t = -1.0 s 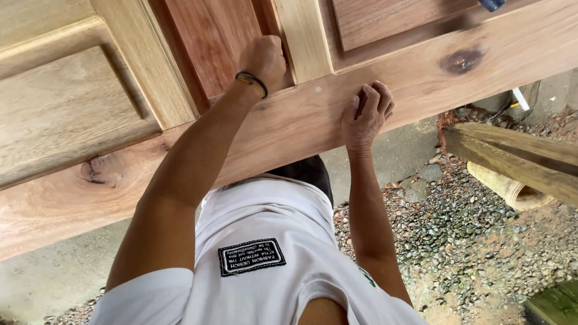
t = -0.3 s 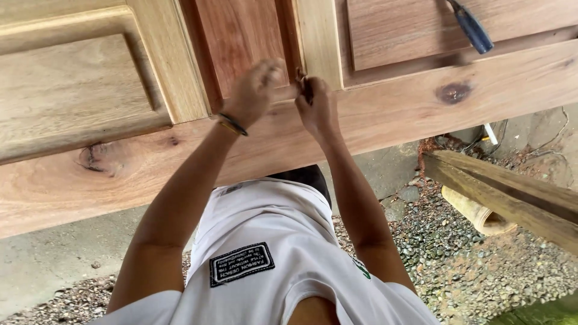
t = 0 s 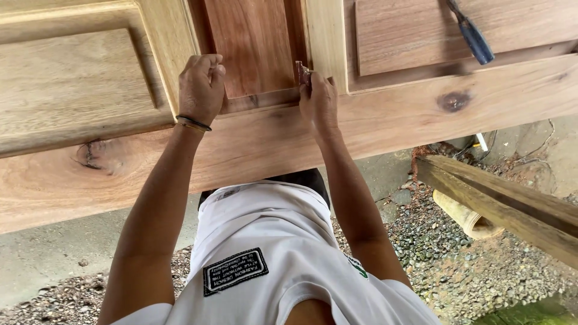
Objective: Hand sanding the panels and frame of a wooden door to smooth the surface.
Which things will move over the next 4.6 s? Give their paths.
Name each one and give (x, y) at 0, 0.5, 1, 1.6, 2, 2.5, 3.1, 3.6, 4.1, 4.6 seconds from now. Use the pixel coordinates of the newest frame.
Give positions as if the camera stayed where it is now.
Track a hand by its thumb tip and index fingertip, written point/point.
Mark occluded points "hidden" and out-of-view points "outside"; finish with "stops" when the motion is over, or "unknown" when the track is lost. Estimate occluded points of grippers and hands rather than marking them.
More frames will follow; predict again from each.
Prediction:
small folded piece of reddish sandpaper: (302, 73) (294, 63) (295, 50) (297, 73) (297, 71) (288, 35) outside outside outside (288, 14)
left hand: (217, 66)/(222, 60) (204, 54)/(185, 29) (198, 53)/(185, 27) (201, 51)/(190, 25) (201, 49)/(189, 23) (201, 48)/(186, 25) (201, 43)/(188, 19) (199, 31)/(186, 13) (200, 24)/(188, 7) (203, 20)/(188, 6)
right hand: (304, 87)/(304, 87) (302, 74)/(300, 78) (295, 62)/(295, 62) (299, 84)/(296, 85) (305, 83)/(298, 79) (292, 51)/(288, 42) (296, 37)/(285, 28) outside outside (291, 27)/(287, 1)

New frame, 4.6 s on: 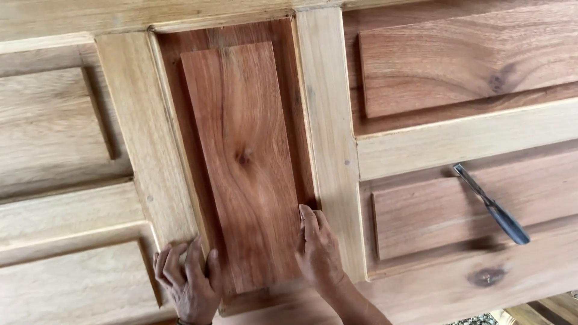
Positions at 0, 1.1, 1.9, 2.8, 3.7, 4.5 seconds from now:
small folded piece of reddish sandpaper: (302, 217) hidden (302, 245) (308, 261) (317, 274) (312, 264)
left hand: (212, 250)/(197, 239) (209, 254)/(196, 242) (208, 256)/(195, 244) (212, 258)/(199, 245) (294, 278)/(282, 250) (250, 274)/(243, 257)
right hand: (305, 228)/(301, 206) (294, 148)/(289, 128) (306, 242)/(301, 234) (312, 266)/(307, 255) (314, 277)/(315, 277) (315, 276)/(310, 276)

